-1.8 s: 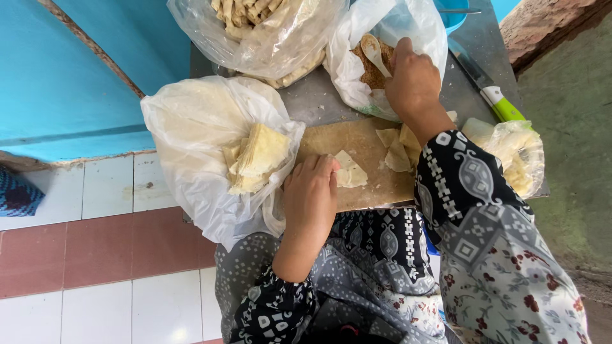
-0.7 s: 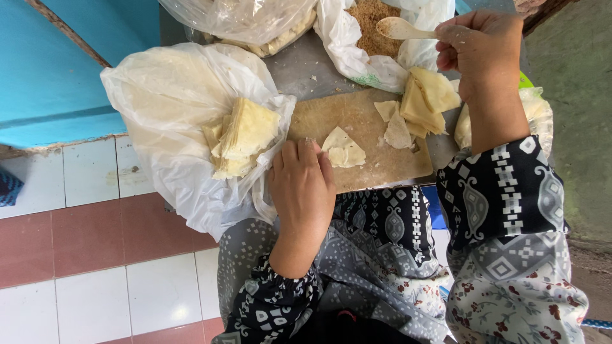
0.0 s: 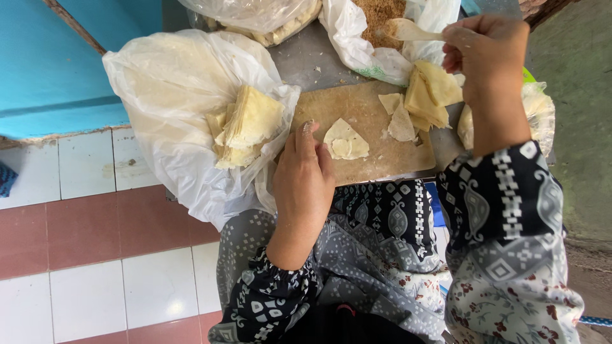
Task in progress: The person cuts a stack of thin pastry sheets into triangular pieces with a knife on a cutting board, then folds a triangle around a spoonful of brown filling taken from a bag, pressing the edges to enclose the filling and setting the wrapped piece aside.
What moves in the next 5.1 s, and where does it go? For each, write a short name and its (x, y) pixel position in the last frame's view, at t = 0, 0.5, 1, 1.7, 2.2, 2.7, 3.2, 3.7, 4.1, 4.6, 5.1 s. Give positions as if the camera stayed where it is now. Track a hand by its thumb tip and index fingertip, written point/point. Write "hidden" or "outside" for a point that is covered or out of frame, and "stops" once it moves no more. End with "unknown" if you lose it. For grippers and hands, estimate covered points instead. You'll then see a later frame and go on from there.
small cream plastic spoon: (411, 32) (374, 139) (366, 142) (365, 144) (371, 141) (405, 48) (397, 44) stops
left hand: (322, 145)/(315, 126) (322, 145)/(313, 122) (326, 144)/(312, 118) (330, 144)/(317, 118) (330, 144)/(319, 116) (336, 145)/(330, 117) (336, 153)/(335, 145) (336, 151)/(333, 142) (336, 152)/(333, 142) (336, 151)/(332, 139) (332, 157)/(334, 146)
right hand: (449, 28)/(447, 34) (415, 137)/(415, 137) (403, 142)/(406, 140) (407, 142)/(407, 140) (406, 143)/(408, 142) (449, 62)/(445, 64) (410, 100)/(409, 74) (373, 152)/(364, 134) (365, 144)/(370, 102) (350, 143)/(359, 98) (358, 165)/(348, 137)

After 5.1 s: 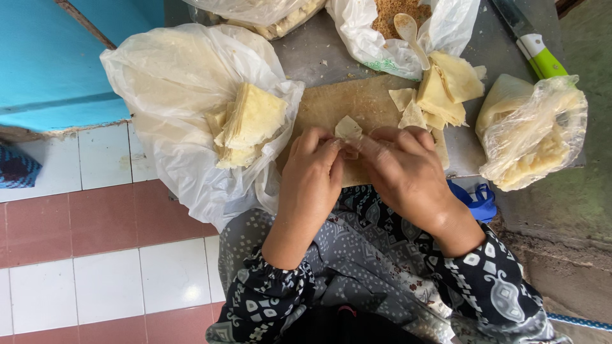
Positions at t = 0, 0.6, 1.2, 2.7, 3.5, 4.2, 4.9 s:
triangular pastry wrapper: (348, 134) (348, 134) (347, 132) (343, 136) (340, 145) (343, 143) (341, 122)
left hand: (338, 156)/(340, 145) (341, 154)/(344, 143) (341, 139)/(330, 134) (338, 148)/(337, 136) (339, 152)/(339, 121) (323, 134)/(323, 99) (286, 125)/(251, 91)
right hand: (365, 165)/(354, 136) (357, 146)/(372, 115) (353, 140)/(361, 104) (350, 146)/(357, 121) (348, 153)/(350, 134) (351, 153)/(349, 133) (358, 147)/(358, 79)

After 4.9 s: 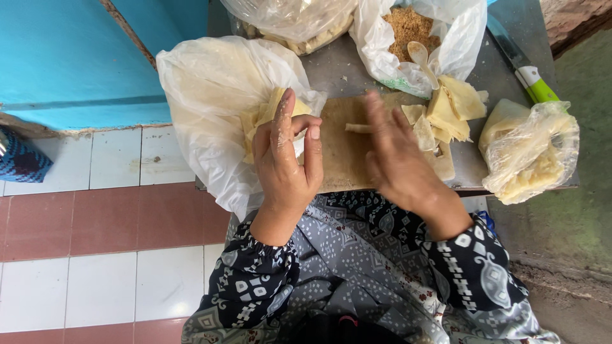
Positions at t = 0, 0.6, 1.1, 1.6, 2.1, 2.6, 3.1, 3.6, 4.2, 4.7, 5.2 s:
triangular pastry wrapper: (360, 128) (358, 62) hidden hidden hidden hidden hidden hidden hidden hidden hidden
triangular pastry wrapper: hidden hidden hidden hidden hidden hidden hidden (417, 107) (377, 158) (376, 151) (372, 148)
small bunch of pastry triangles: (463, 99) (463, 99) (463, 99) (456, 99) (426, 130) (405, 132) (399, 140) (508, 136) (474, 80) stops
left hand: (312, 126)/(287, 92) (396, 257)/(378, 255) (390, 238)/(381, 237) (432, 181)/(415, 182) (419, 131)/(423, 106) (400, 146)/(400, 115) (408, 146)/(414, 132) (412, 107)/(409, 85) (364, 155)/(372, 144) (352, 144)/(353, 129) (357, 151)/(353, 127)
right hand: (371, 154)/(377, 91) (371, 71)/(383, 8) (538, 6)/outside (461, 123)/(487, 61) (460, 118)/(500, 58) (423, 137)/(452, 93) (423, 145)/(453, 103) (550, 137)/(567, 121) (413, 157)/(449, 114) (430, 160)/(445, 133) (543, 171)/(527, 158)

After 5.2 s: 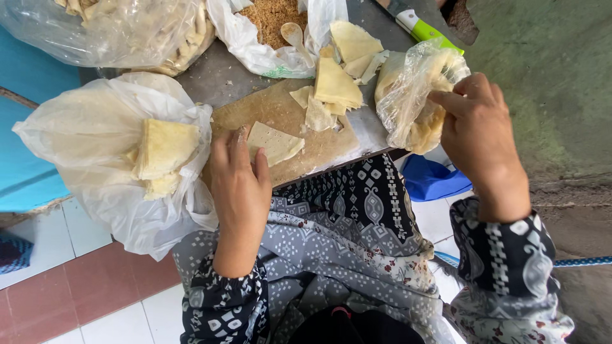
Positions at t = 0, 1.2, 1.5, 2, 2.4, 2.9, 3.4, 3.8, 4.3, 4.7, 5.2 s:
small cream plastic spoon: (295, 39) (295, 39) (295, 39) (295, 39) (295, 39) (295, 39) (305, 30) (301, 25) (310, 104) (294, 144) (288, 154)
left hand: (263, 151)/(248, 130) (397, 137)/(388, 150) (311, 158)/(304, 149) (254, 157)/(242, 154) (258, 154)/(249, 157) (260, 151)/(252, 146) (258, 154)/(246, 137) (259, 154)/(243, 133) (257, 152)/(235, 129) (257, 152)/(232, 125) (259, 152)/(232, 123)
right hand: (452, 109)/(434, 102) (429, 179)/(419, 167) (390, 168)/(377, 157) (299, 146)/(266, 125) (305, 141)/(264, 122) (328, 57)/(320, 22) (336, 29)/outside (331, 20)/outside (353, 104)/(366, 65) (332, 153)/(329, 121) (320, 200)/(293, 185)

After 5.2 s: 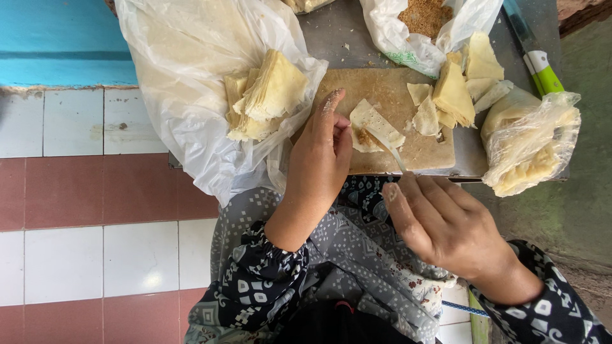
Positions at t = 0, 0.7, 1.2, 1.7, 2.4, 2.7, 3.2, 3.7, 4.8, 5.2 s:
small cream plastic spoon: (384, 146) (427, 18) stops
triangular pastry wrapper: (374, 129) (368, 129) (364, 128) (364, 126) (360, 122) (361, 122) (360, 120) (364, 115) (365, 113) (360, 103)
left hand: (348, 131)/(340, 91) (353, 139)/(352, 92) (352, 139)/(356, 106) (348, 150)/(350, 139) (354, 133)/(351, 127) (352, 136)/(345, 130) (350, 119)/(343, 114) (351, 131)/(348, 122) (350, 115)/(358, 67) (333, 83)/(304, 33)
right hand: (405, 204)/(398, 182) (390, 138)/(410, 78) (371, 135)/(396, 70) (378, 156)/(379, 116) (368, 136)/(392, 76) (366, 138)/(388, 76) (364, 138)/(382, 79) (362, 138)/(378, 81) (362, 121)/(378, 71) (365, 114)/(376, 60)

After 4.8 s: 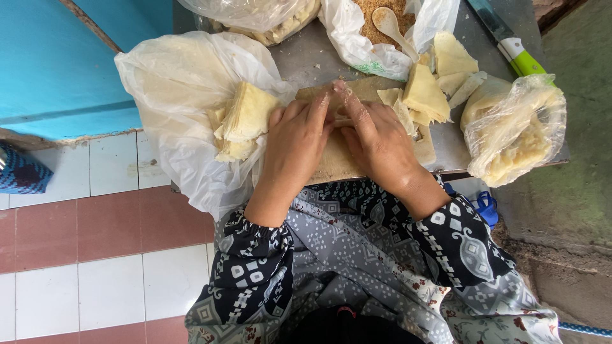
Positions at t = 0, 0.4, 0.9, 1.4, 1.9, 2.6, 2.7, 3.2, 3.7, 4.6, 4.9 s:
triangular pastry wrapper: (339, 122) (333, 114) (329, 76) hidden hidden hidden hidden hidden hidden hidden hidden
triangular pastry wrapper: hidden hidden hidden hidden hidden hidden (422, 84) (430, 91) (380, 113) (340, 114) (355, 128)
left hand: (331, 126)/(328, 82) (299, 101)/(256, 66) (155, 97)/(59, 101) (176, 116)/(96, 113) (430, 158)/(434, 146) (367, 121)/(368, 110) (374, 122)/(376, 109) (415, 125)/(415, 104) (376, 122)/(379, 116) (324, 117)/(333, 113) (349, 129)/(348, 105)
right hand: (342, 130)/(341, 84) (344, 123)/(339, 74) (338, 75)/(332, 24) unknown

